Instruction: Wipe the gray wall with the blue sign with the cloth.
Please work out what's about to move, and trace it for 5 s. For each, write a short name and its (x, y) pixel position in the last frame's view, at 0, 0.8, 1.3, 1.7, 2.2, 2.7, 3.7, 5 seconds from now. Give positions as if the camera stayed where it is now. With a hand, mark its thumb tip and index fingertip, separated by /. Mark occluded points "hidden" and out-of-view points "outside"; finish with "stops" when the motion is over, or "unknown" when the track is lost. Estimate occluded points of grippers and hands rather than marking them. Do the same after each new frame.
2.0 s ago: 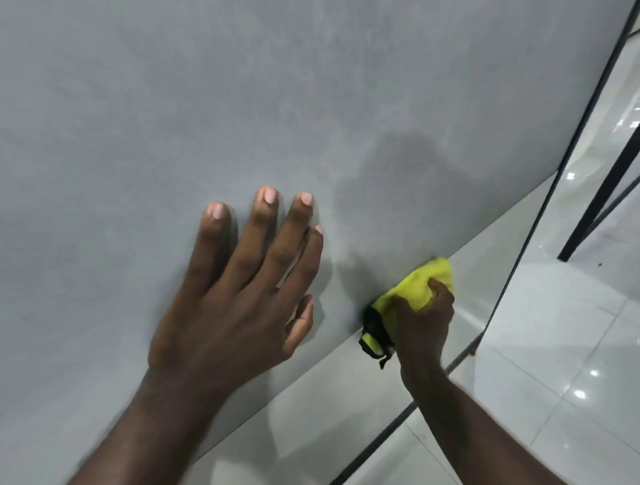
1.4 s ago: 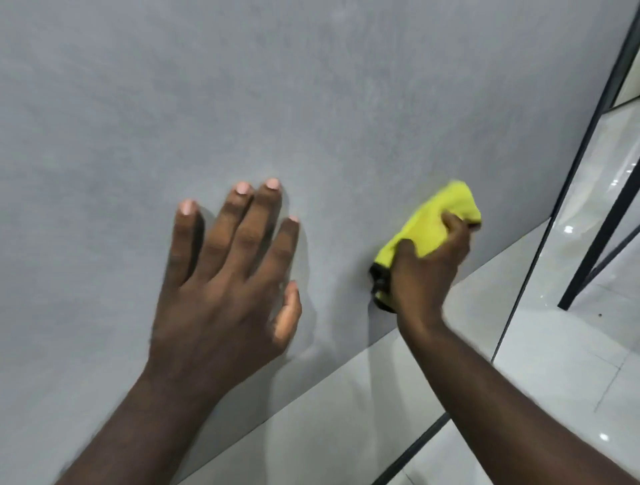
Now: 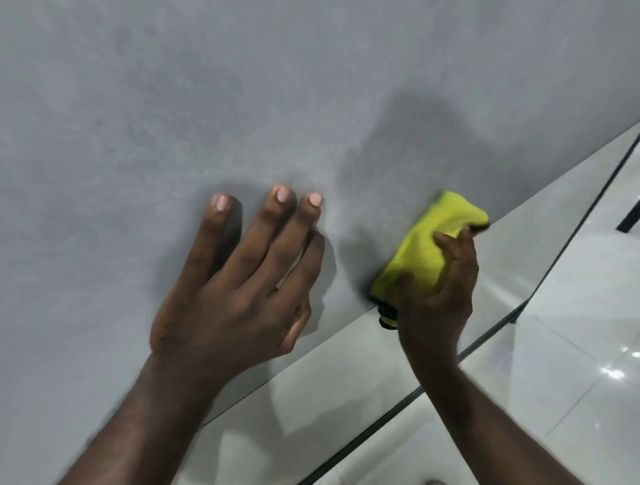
yellow cloth with black trim: (425, 252) (360, 188) (216, 171) (316, 264) (353, 314) (360, 339) (378, 302) outside
left hand: (284, 272)/(296, 224) (117, 294)/(86, 225) outside (113, 331)/(88, 259) (212, 324)/(206, 275) (212, 323)/(208, 273) (211, 324)/(208, 271) outside
right hand: (397, 283)/(418, 245) (350, 209)/(389, 149) (169, 181)/(239, 86) (306, 274)/(344, 229) (347, 330)/(378, 304) (353, 331)/(381, 312) (371, 299)/(408, 282) (5, 329)/(24, 241)

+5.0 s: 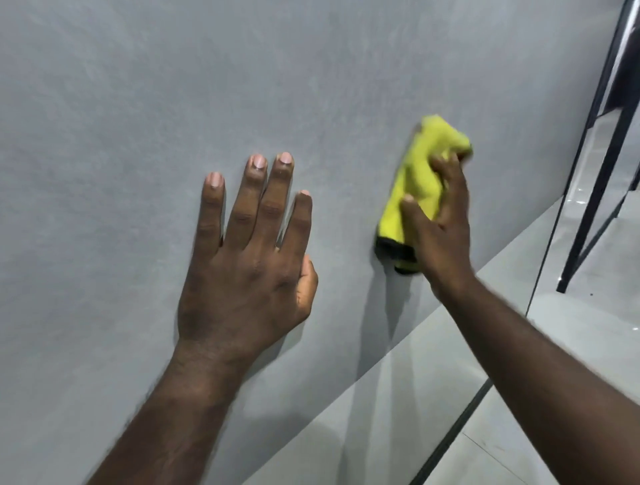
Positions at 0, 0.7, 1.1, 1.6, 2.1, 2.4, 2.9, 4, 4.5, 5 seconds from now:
yellow cloth with black trim: (419, 190) (416, 318) (414, 326) (408, 236) (378, 208) (319, 200) (386, 312) (290, 255) (281, 323) (275, 397)
left hand: (290, 250)/(290, 189) (357, 292)/(367, 248) (355, 293)/(368, 248) (302, 289)/(304, 239) (165, 329)/(162, 255) (205, 309)/(195, 251) (268, 334)/(268, 276) (30, 412)/(3, 332) (0, 442)/outside unknown
right hand: (410, 215)/(437, 177) (414, 322)/(434, 298) (416, 323)/(431, 306) (409, 250)/(427, 214) (371, 204)/(401, 165) (322, 235)/(336, 173) (371, 336)/(399, 307) (281, 298)/(313, 226) (250, 337)/(302, 277) unknown

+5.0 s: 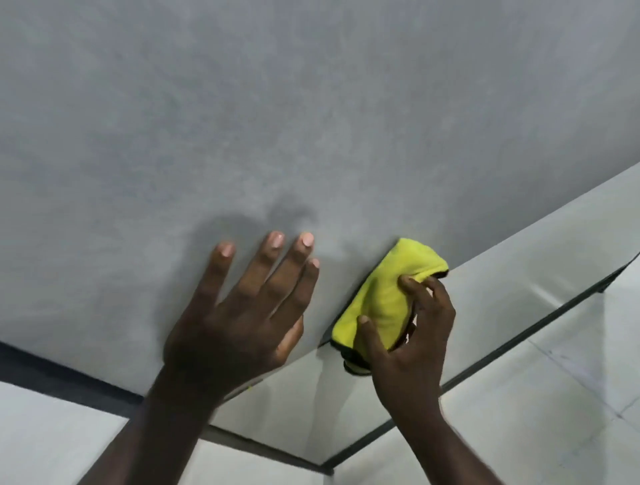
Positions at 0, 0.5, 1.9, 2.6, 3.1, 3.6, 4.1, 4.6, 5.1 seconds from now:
yellow cloth with black trim: (407, 252) (386, 313) outside (258, 394) (342, 340) (353, 339) (334, 351) (246, 233) hidden

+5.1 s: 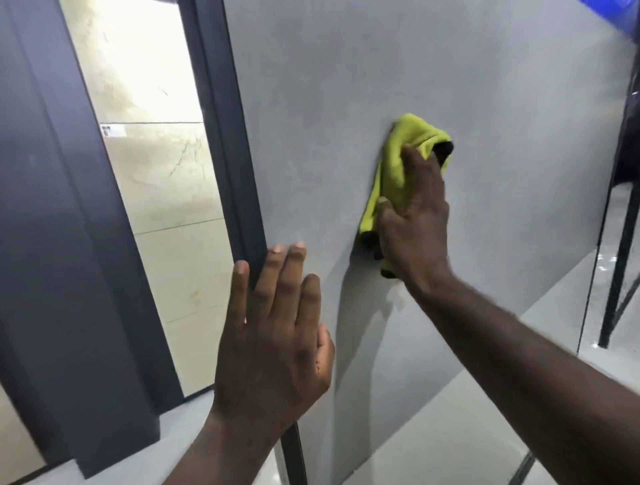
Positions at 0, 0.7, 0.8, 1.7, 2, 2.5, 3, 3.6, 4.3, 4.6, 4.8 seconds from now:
yellow cloth with black trim: (400, 185) (439, 229) (472, 279) (495, 348) (509, 319) (529, 292) (551, 266) (546, 176) (569, 228) (582, 255) (578, 244)
left hand: (306, 323)/(296, 273) (375, 315)/(375, 262) (390, 312)/(392, 262) (450, 319)/(453, 285) (476, 288)/(475, 256) (508, 255)/(510, 231) (507, 257)/(515, 228) (523, 236)/(523, 214) (548, 219)/(554, 193) (552, 241)/(557, 217) (549, 243)/(555, 220)
right hand: (377, 208)/(398, 146) (440, 257)/(456, 216) (458, 281)/(480, 255) (480, 343)/(501, 323) (501, 315)/(521, 300) (528, 297)/(542, 280) (545, 267)/(554, 253) (547, 192)/(550, 164) (562, 239)/(568, 219) (573, 257)/(580, 243) (571, 253)/(576, 238)

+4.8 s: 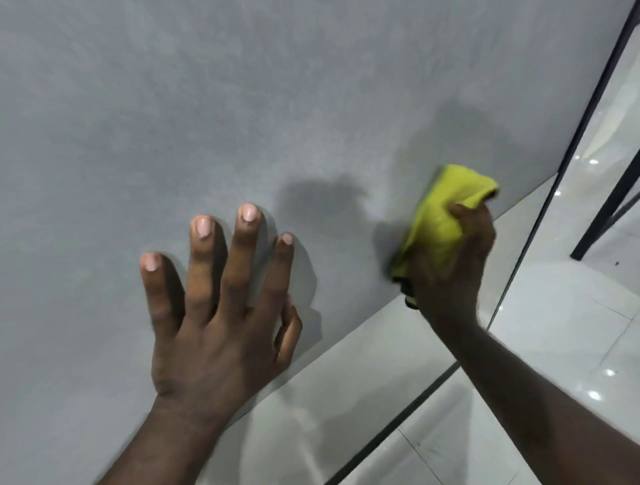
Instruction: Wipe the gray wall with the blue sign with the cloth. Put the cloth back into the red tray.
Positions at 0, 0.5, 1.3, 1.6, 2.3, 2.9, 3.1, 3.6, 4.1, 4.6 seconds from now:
yellow cloth with black trim: (440, 228) (467, 206) (530, 205) (544, 186) outside outside outside hidden hidden hidden
left hand: (271, 290)/(267, 230) (369, 247)/(364, 200) (459, 213)/(475, 164) (462, 215)/(474, 163) (502, 75)/outside (625, 161)/(596, 141) outside outside outside unknown
right hand: (415, 251)/(443, 208) (455, 201)/(494, 161) (524, 205)/(551, 180) (534, 193)/(562, 165) outside outside outside unknown

